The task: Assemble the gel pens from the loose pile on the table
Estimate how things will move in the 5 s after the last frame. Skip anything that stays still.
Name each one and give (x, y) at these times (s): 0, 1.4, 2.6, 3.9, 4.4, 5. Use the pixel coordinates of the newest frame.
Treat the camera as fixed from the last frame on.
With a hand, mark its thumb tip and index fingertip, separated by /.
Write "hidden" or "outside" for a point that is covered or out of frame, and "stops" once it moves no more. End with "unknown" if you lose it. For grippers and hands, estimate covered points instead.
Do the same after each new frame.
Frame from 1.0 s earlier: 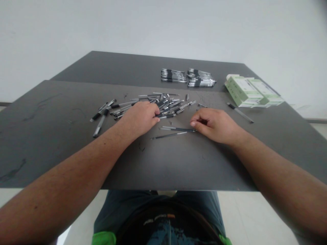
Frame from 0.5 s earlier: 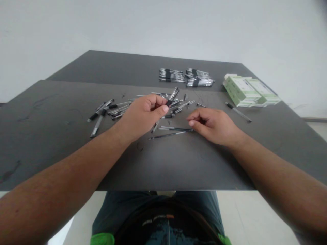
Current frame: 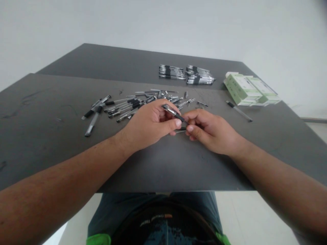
clear gel pen with black grip: (181, 119) (190, 128) (195, 121) (192, 120) stops
clear pen cap with black clip: (169, 109) (175, 128) hidden hidden hidden hidden
left hand: (181, 123)/(178, 117) (179, 130)/(173, 131) (166, 120)/(165, 118) (174, 118)/(170, 126) stops
right hand: (186, 129)/(181, 125) (187, 131)/(184, 131) (192, 124)/(188, 123) (198, 121)/(196, 122) stops

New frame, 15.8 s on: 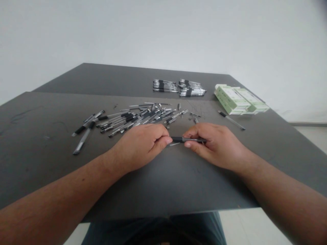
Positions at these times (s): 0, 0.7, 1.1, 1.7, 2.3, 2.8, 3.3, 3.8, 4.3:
clear gel pen with black grip: (186, 140) (186, 138) (186, 138) (186, 140) (186, 140) (186, 140) (187, 140) (198, 120) (189, 146)
clear pen cap with black clip: hidden hidden hidden hidden hidden hidden hidden (167, 127) (168, 147)
left hand: (168, 138)/(166, 142) (168, 139)/(166, 141) (167, 139)/(166, 142) (168, 140)/(167, 143) (168, 140)/(167, 143) (169, 139)/(167, 143) (167, 140)/(167, 141) (163, 133)/(175, 118) (175, 152)/(184, 127)
right hand: (186, 141)/(185, 142) (187, 140)/(185, 140) (188, 140)/(184, 141) (188, 141)/(185, 143) (187, 141)/(185, 142) (186, 142)/(185, 143) (187, 140)/(185, 143) (196, 128)/(197, 126) (178, 150)/(186, 152)

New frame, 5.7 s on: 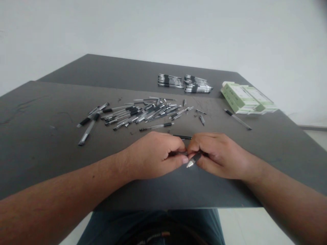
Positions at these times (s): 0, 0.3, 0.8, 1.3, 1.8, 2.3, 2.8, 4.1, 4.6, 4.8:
clear gel pen with black grip: (198, 157) (210, 148) (206, 151) (207, 139) (204, 126) (196, 131) (194, 134) (183, 114) (186, 113) (186, 111)
clear pen cap with black clip: hidden (189, 150) (190, 154) (182, 139) (178, 127) (177, 130) (176, 132) (163, 112) (166, 111) (166, 110)
left hand: (184, 158)/(178, 162) (184, 157)/(190, 161) (184, 161)/(177, 163) (178, 142)/(182, 140) (173, 131)/(177, 127) (174, 134)/(179, 130) (175, 136)/(179, 132) (160, 110)/(165, 110) (165, 113)/(167, 109) (165, 109)/(166, 110)
right hand: (196, 153)/(193, 159) (203, 150)/(202, 155) (192, 155)/(202, 155) (197, 142)/(195, 137) (205, 126)/(204, 129) (199, 132)/(196, 132) (195, 136)/(193, 137) (203, 118)/(199, 114) (211, 109)/(203, 113) (211, 110)/(204, 111)

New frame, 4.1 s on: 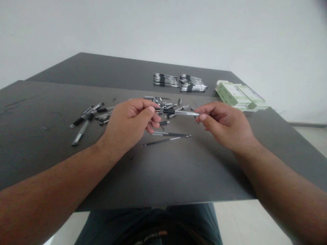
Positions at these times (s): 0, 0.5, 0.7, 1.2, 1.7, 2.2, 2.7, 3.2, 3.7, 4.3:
clear gel pen with black grip: (177, 112) (180, 111) (181, 109) (180, 111) (180, 109) (178, 112) (190, 103) (166, 87) (169, 85) hidden
clear pen cap with black clip: (158, 110) (160, 110) (161, 108) (161, 110) (159, 107) (158, 111) (177, 99) (156, 87) hidden hidden
left hand: (154, 108)/(159, 108) (160, 111)/(161, 108) (160, 107)/(161, 108) (158, 105)/(161, 110) (157, 102)/(156, 116) (156, 102)/(154, 123) (162, 111)/(159, 131) (167, 120)/(157, 134) (171, 125)/(156, 138) (161, 115)/(157, 125)
right hand: (197, 116)/(194, 112) (204, 106)/(197, 111) (205, 108)/(198, 109) (203, 109)/(198, 110) (205, 112)/(198, 110) (200, 113)/(196, 113) (204, 108)/(203, 110) (174, 90)/(173, 90) (175, 86)/(176, 84) (192, 110)/(190, 110)

